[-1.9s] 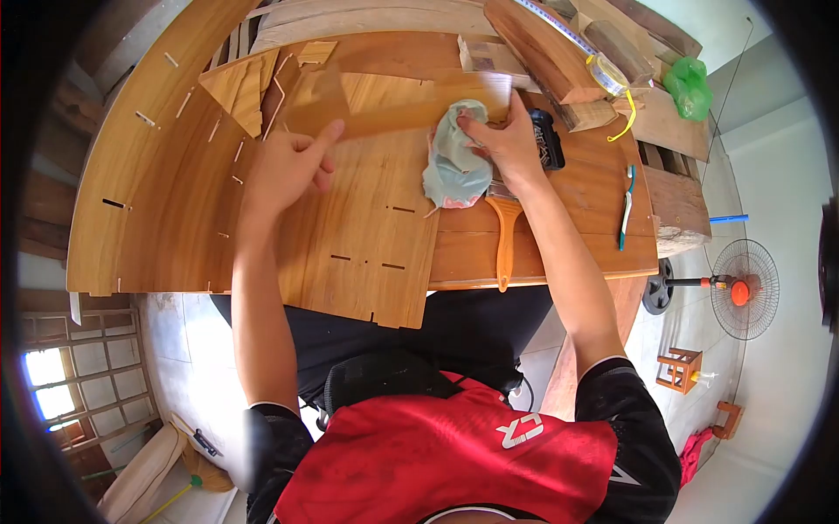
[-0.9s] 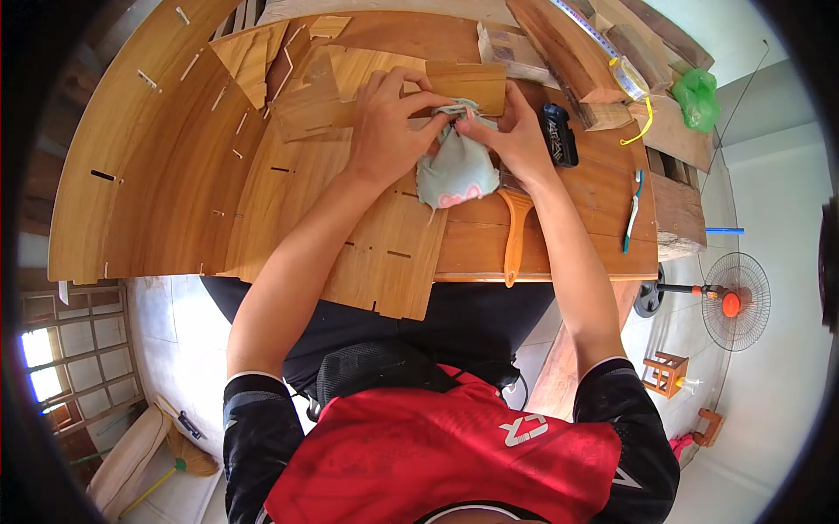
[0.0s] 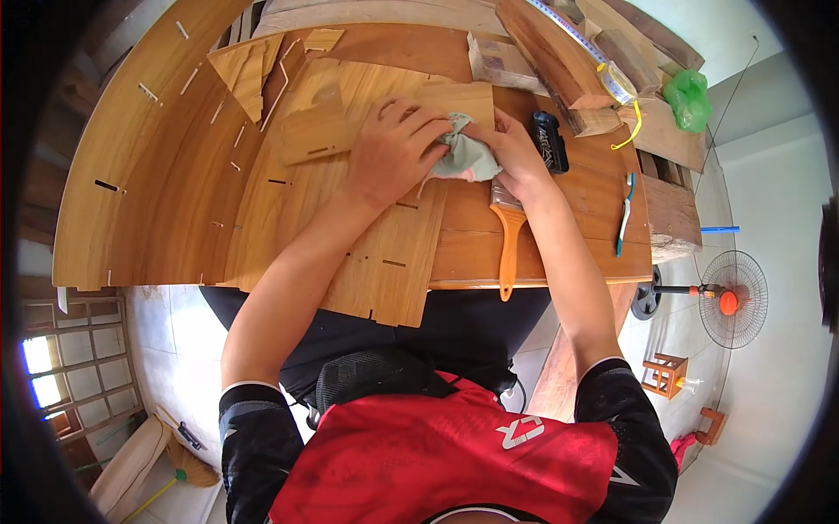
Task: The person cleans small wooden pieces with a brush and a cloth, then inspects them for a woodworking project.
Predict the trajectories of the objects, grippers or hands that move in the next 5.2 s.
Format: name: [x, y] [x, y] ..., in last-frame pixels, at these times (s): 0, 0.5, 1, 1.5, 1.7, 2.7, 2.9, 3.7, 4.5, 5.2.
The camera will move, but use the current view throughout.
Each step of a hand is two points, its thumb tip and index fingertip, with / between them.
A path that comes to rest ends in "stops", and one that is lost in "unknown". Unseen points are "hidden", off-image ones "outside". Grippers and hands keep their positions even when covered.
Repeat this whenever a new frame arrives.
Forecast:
notched thin wooden panel: [351, 131] [350, 137] [403, 127] [407, 131] [408, 132] [403, 133] [402, 135] [400, 134] [420, 136] [416, 140]
pale green cloth: [463, 152] [453, 160] [445, 162] [444, 165] [443, 166] [440, 168] [442, 170] [441, 168] [445, 168] [438, 166]
left hand: [441, 147]/[447, 128] [435, 141]/[441, 129] [427, 133]/[411, 107] [421, 142]/[414, 104] [419, 140]/[416, 108] [426, 148]/[403, 109] [426, 150]/[405, 118] [421, 125]/[405, 129] stops
right hand: [464, 124]/[460, 108] [452, 140]/[456, 114] [445, 147]/[454, 125] [439, 150]/[450, 109] [440, 151]/[452, 113] [440, 159]/[449, 121] [436, 159]/[444, 120] [432, 153]/[452, 110] [436, 153]/[449, 110] [429, 151]/[451, 112]

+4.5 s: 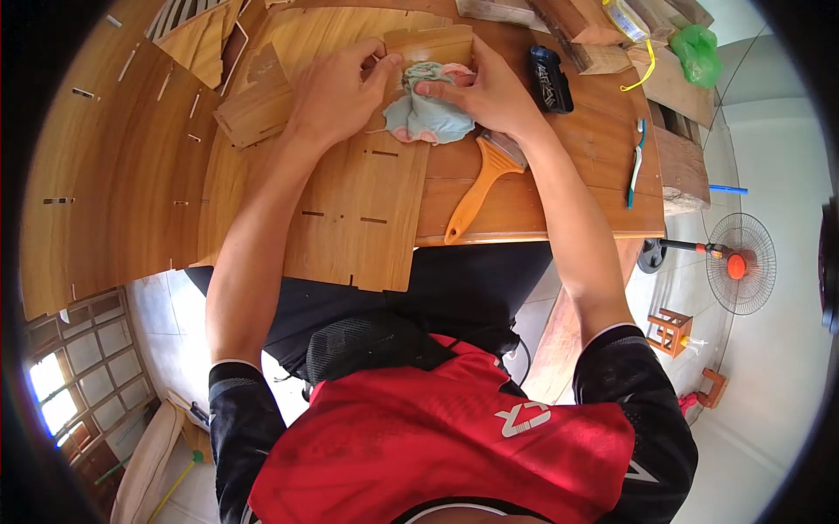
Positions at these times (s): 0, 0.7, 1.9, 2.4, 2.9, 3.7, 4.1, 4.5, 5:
notched thin wooden panel: [396, 75] [392, 80] [289, 95] [287, 93] [288, 97] [373, 71] stops
pale green cloth: [427, 109] [420, 107] [436, 109] [473, 124] [456, 144] [458, 133] [451, 129] [454, 132] [445, 125]
left hand: [398, 56]/[376, 64] [396, 58]/[375, 67] [390, 49]/[370, 53] [390, 49]/[371, 52] [390, 49]/[371, 51] [407, 82]/[372, 53] [402, 78]/[366, 52] [398, 77]/[367, 56] [394, 77]/[375, 53]
right hand: [415, 91]/[429, 44] [407, 90]/[432, 47] [493, 76]/[489, 79] [478, 57]/[470, 48] [417, 79]/[423, 64] [422, 76]/[430, 49] [431, 78]/[450, 54] [434, 105]/[439, 85] [411, 89]/[436, 34]

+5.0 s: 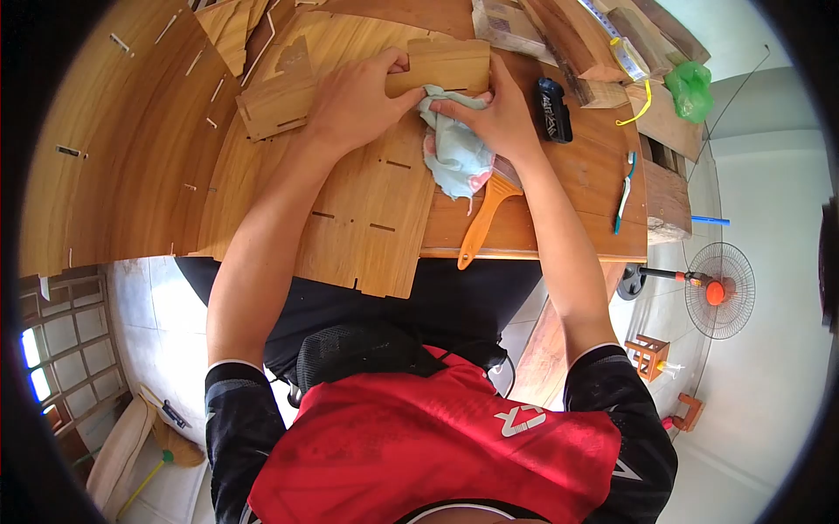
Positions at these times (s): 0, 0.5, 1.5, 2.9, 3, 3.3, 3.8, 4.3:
pale green cloth: [458, 144] [458, 140] [458, 128] [440, 136] [440, 135] [444, 136] [447, 136] [453, 140]
left hand: [416, 93]/[399, 68] [429, 101]/[400, 69] [427, 92]/[392, 68] [428, 98]/[401, 68] [429, 101]/[401, 69] [429, 102]/[401, 75] [428, 97]/[404, 75] [437, 98]/[413, 79]
right hand: [432, 106]/[459, 58] [439, 100]/[448, 78] [471, 93]/[495, 67] [433, 106]/[449, 66] [434, 105]/[452, 65] [437, 105]/[446, 72] [439, 109]/[447, 83] [446, 111]/[444, 97]

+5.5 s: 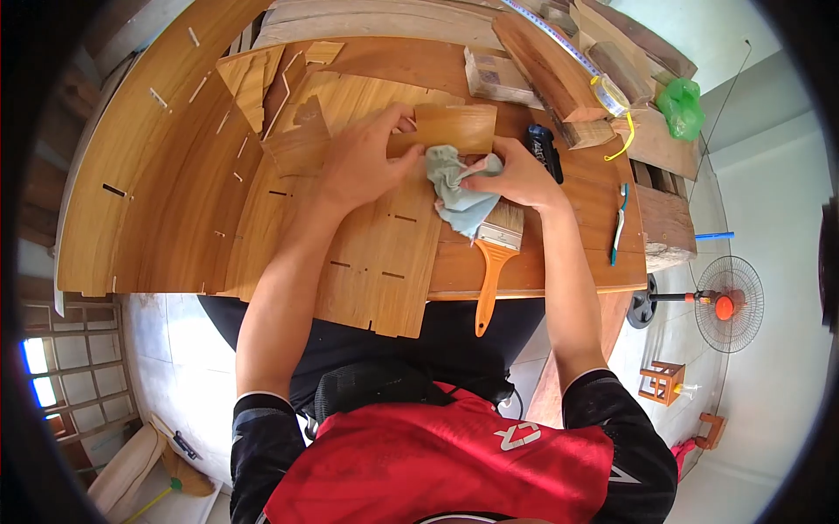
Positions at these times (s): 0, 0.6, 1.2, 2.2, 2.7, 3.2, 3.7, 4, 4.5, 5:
notched thin wooden panel: [400, 143] [386, 114] [434, 155] [451, 142] [452, 146] [454, 120] [448, 138] [389, 105] [419, 105] [415, 90]
pale green cloth: [463, 187] [478, 217] [467, 219] stops
left hand: [420, 153]/[408, 120] [398, 118]/[387, 99] [423, 146]/[434, 137] [454, 117]/[441, 108] [451, 121]/[428, 117] [457, 111]/[435, 98] [436, 121]/[425, 116] [431, 124]/[413, 126] [561, 150]/[548, 136] [309, 200]/[310, 198]
right hand: [465, 186]/[460, 161] [474, 199]/[478, 201] [486, 143]/[471, 124] [467, 143]/[462, 139] [466, 143]/[460, 139] [467, 137]/[460, 137] [455, 147]/[452, 146] [448, 142]/[444, 157] [445, 165]/[445, 141] [476, 126]/[476, 112]

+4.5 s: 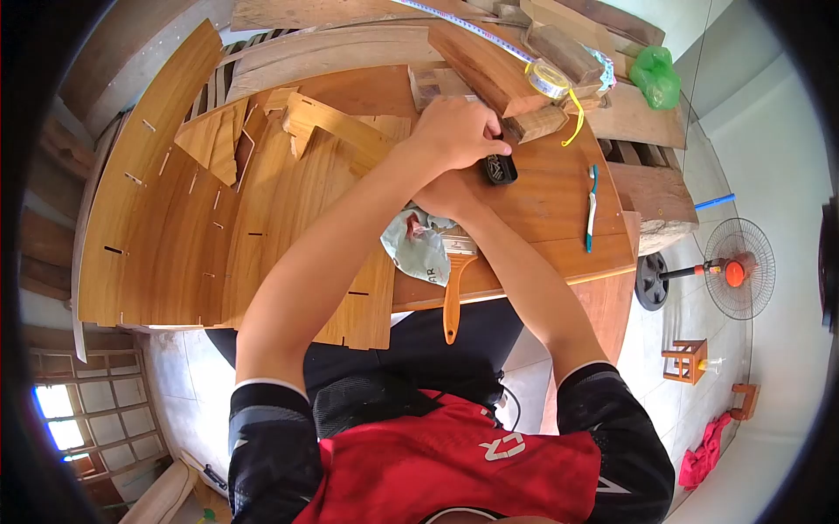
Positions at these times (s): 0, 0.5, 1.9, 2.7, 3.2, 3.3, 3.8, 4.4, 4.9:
notched thin wooden panel: [361, 135] [348, 123] [259, 361] [265, 358] [271, 341] [272, 329] [284, 312] [267, 316] [296, 340]
squarish slotted wood fragment: hidden hidden hidden hidden hidden hidden [295, 296] [348, 268] [365, 265]
left hand: [499, 146]/[485, 136] [263, 240]/[267, 237] [250, 358]/[271, 351] [268, 368]/[286, 375] [276, 358]/[284, 371] [274, 348]/[282, 356] [288, 327]/[290, 339] [213, 229]/[240, 226] [265, 244]/[215, 214]
right hand: [393, 185]/[392, 163] [408, 144]/[410, 129] [248, 288]/[264, 274] [272, 362]/[273, 329] [292, 343]/[305, 309] [289, 337]/[318, 304] [288, 321]/[324, 295] [339, 264]/[345, 250] [369, 264]/[366, 246]

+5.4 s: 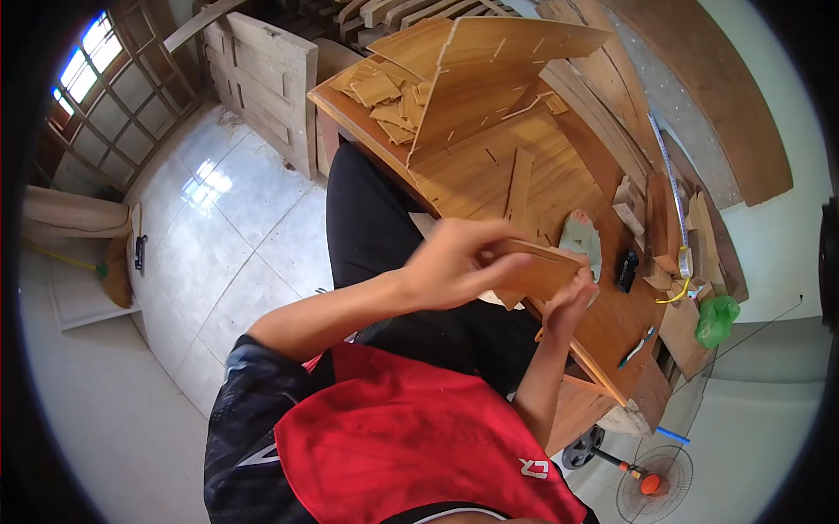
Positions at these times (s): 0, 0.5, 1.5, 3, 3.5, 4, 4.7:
notched thin wooden panel: [519, 194] [519, 194] [542, 275] [528, 266] [525, 266] [552, 300] [577, 285]
squarish slotted wood fragment: [537, 269] [379, 84] hidden hidden hidden hidden hidden
left hand: [519, 266]/[518, 248] [372, 74]/[366, 80] [520, 229]/[527, 238] [515, 241]/[518, 234] [509, 217]/[512, 235] [393, 191]/[400, 207] [381, 90]/[383, 71]
right hand: [576, 268]/[557, 261] [508, 269]/[536, 238] [600, 303]/[590, 290] [561, 294]/[556, 288] [560, 295]/[555, 281] [552, 302]/[561, 289] [583, 288]/[586, 274]

